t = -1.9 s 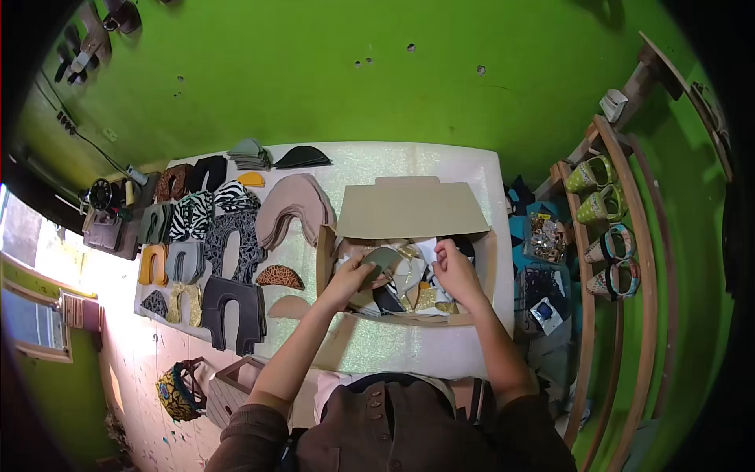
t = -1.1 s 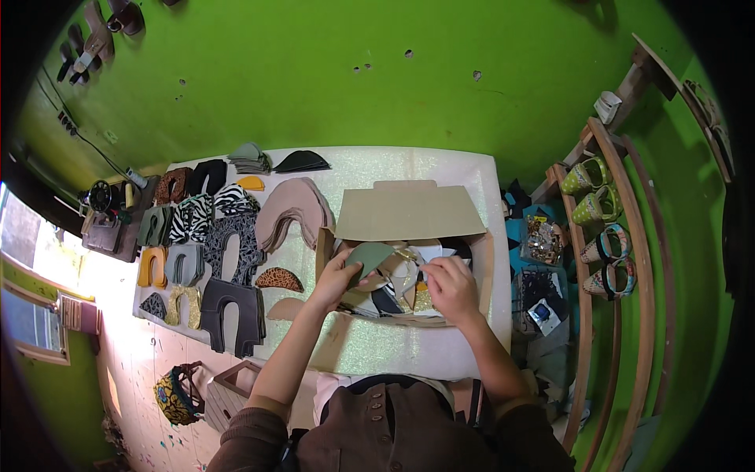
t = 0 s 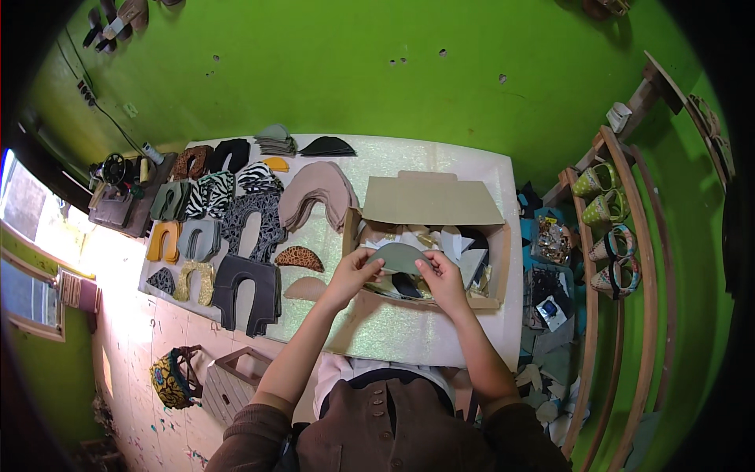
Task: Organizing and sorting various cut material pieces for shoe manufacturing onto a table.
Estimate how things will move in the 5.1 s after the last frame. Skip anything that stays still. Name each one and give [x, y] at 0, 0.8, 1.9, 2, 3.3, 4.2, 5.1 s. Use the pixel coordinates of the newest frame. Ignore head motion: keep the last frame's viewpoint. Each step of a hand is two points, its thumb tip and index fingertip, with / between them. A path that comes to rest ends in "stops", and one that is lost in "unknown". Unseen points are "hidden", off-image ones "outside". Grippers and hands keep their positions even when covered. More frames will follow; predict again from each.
green half-moon piece: [399, 256] [287, 192] [273, 131] stops
left hand: [382, 260]/[382, 253] [272, 200]/[275, 202] [261, 145]/[257, 137] [265, 158]/[263, 146] [377, 242]/[379, 235] [385, 252]/[390, 246] [387, 263]/[391, 257]
right hand: [418, 261]/[416, 261] [312, 200]/[306, 193] [295, 158]/[303, 134] [298, 171]/[304, 149] [391, 269]/[390, 256] [404, 265]/[403, 256] [398, 269]/[403, 258]

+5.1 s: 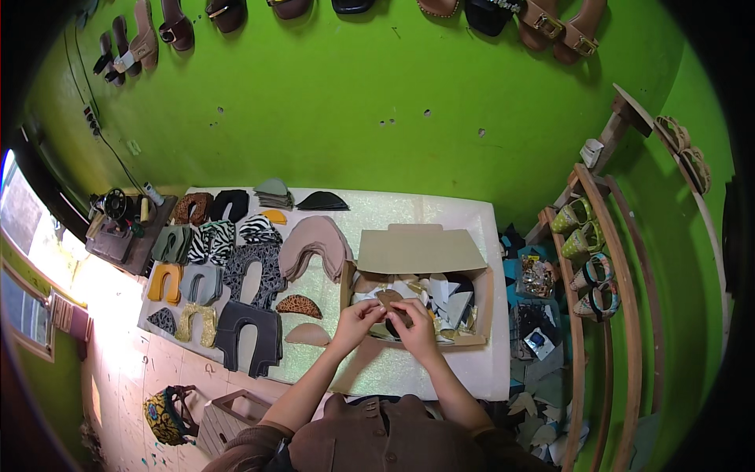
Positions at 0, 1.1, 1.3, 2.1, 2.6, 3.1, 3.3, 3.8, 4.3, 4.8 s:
tan half-moon piece: [388, 299] [384, 315] [379, 313] [327, 292] [299, 297] [296, 316] [292, 316] [295, 330] [310, 330] [314, 333]
white half-moon backing paper: hidden hidden [394, 307] [384, 291] [356, 300] hidden hidden hidden hidden hidden
left hand: [382, 309]/[384, 303] [382, 318]/[383, 312] [381, 316]/[381, 313] [314, 301]/[320, 304] [288, 305]/[294, 308] [287, 328]/[288, 326] [282, 328]/[286, 328] [281, 328]/[290, 332] [281, 326]/[286, 320] [304, 347]/[307, 329]
right hand: [392, 314]/[396, 304] [388, 315]/[394, 310] [396, 312]/[397, 314] [404, 299]/[397, 308] [356, 308]/[359, 312] [286, 329]/[289, 327] [280, 330]/[282, 327] [303, 338]/[313, 322] [334, 328]/[330, 322] [321, 341]/[326, 322]

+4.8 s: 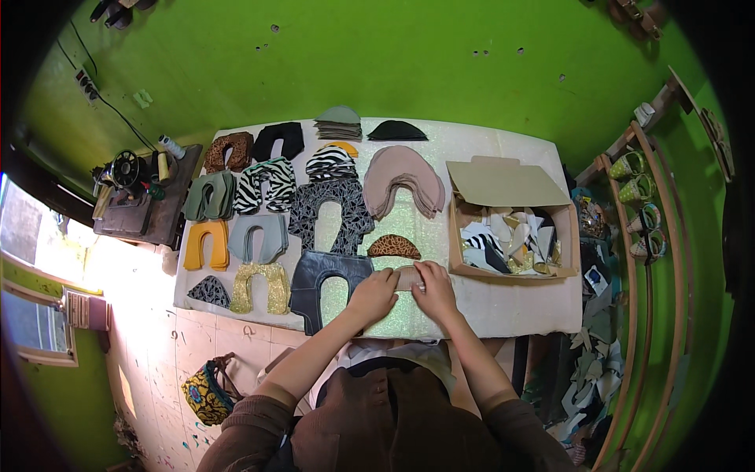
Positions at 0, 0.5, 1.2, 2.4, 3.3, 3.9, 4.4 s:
zebra-print half-moon piece: [478, 242] [478, 242] [478, 242] [505, 232] [476, 214] [479, 216] [484, 211]
tan half-moon piece: hidden hidden hidden hidden hidden [457, 256] [482, 250]
left hand: [397, 295]/[398, 274] [401, 287]/[406, 265] [470, 255]/[470, 248] [500, 233]/[491, 231] [462, 222]/[459, 226] [464, 225]/[459, 231] [466, 220]/[465, 226]
right hand: [414, 285]/[418, 263] [408, 292]/[415, 263] [503, 248]/[500, 242] [509, 234]/[508, 232] [461, 274]/[455, 253] [475, 265]/[460, 259] [510, 248]/[497, 229]

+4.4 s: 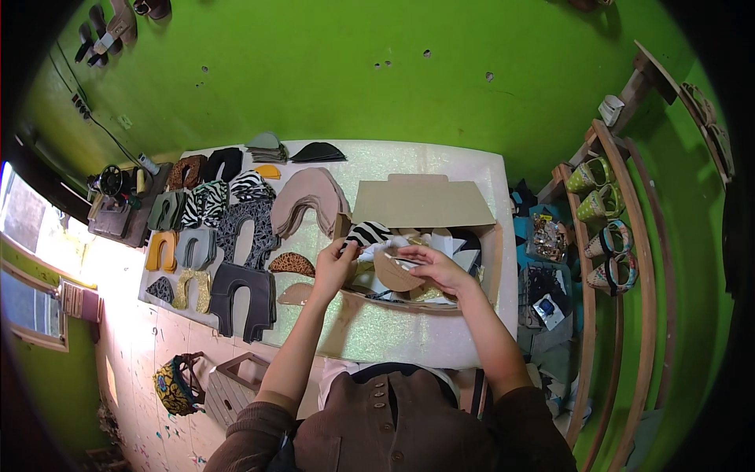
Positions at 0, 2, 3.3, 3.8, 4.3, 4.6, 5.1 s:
zebra-print half-moon piece: [368, 232] [250, 182] stops
tan half-moon piece: [395, 273] [416, 276] stops
black and gray patterned half-moon piece: hidden hidden hidden [394, 244] [386, 236] [373, 229] [394, 252]
left hand: [354, 241]/[359, 247] [243, 189]/[238, 180] [362, 247]/[368, 239] [388, 262]/[389, 242] [376, 250]/[383, 234] [376, 240]/[384, 251] [373, 266]/[380, 247]
right hand: [410, 273]/[399, 252] [277, 191]/[273, 176] [390, 266]/[391, 258] [410, 232]/[411, 230] [408, 230]/[405, 227] [397, 248]/[396, 242] [402, 264]/[410, 258]

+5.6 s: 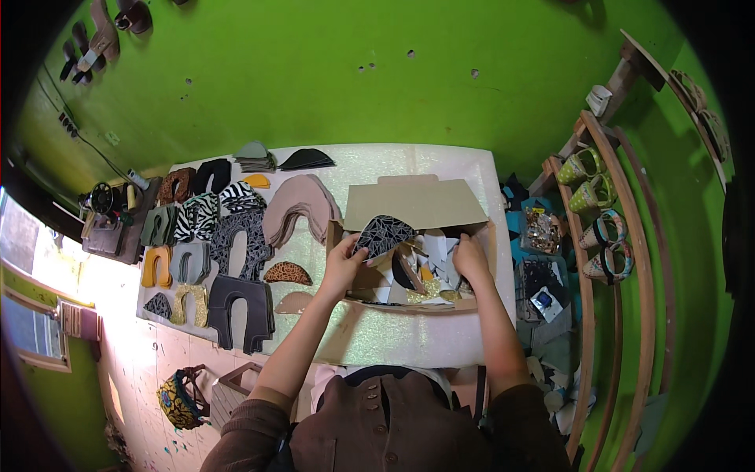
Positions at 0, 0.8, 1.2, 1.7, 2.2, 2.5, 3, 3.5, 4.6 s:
black and gray patterned half-moon piece: [382, 235] [380, 235] [366, 227] [357, 236] [319, 257] [247, 257] [167, 282] [154, 304] [148, 303]
black leather half-moon piece: hidden [419, 257] [403, 252] [401, 251] [373, 269] stops
left hand: [366, 249]/[368, 237] [365, 249]/[368, 238] [348, 245]/[353, 236] [338, 249]/[344, 240] [308, 271]/[306, 255] [245, 268]/[243, 255] [171, 287]/[170, 281] [156, 305]/[155, 303] [175, 318]/[170, 303]
right hand: [458, 244]/[463, 237] [423, 250]/[428, 253] [414, 250]/[418, 253] [417, 247]/[420, 231] [355, 258]/[359, 250] [291, 262]/[293, 248] [203, 294]/[201, 287] [180, 313]/[178, 305] [181, 331]/[176, 308]

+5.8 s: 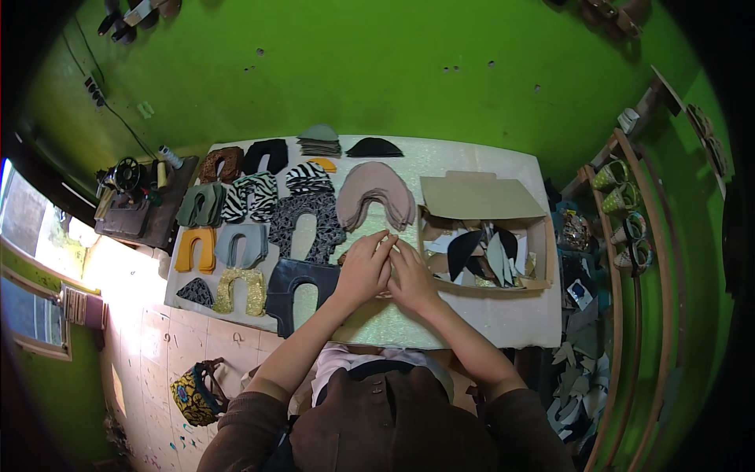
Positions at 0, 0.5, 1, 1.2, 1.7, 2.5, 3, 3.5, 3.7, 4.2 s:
black leather half-moon piece: [461, 250] [456, 252] [445, 236] [451, 234] [440, 223] [437, 229] [412, 213] [386, 177] [373, 171] [368, 151]
left hand: [387, 261]/[394, 237] [433, 261]/[440, 247] [432, 249]/[434, 236] [424, 241]/[419, 229] [438, 235]/[425, 214] [412, 241]/[412, 229] [384, 227]/[383, 215] [362, 194]/[360, 181] [352, 186]/[350, 179] [352, 168]/[348, 160]
right hand: [390, 271]/[391, 247] [464, 263]/[465, 261] [462, 259]/[454, 247] [467, 264]/[458, 246] [455, 259]/[449, 238] [456, 239]/[459, 222] [439, 230]/[436, 218] [416, 196]/[412, 182] [405, 190]/[398, 173] [399, 169]/[391, 152]

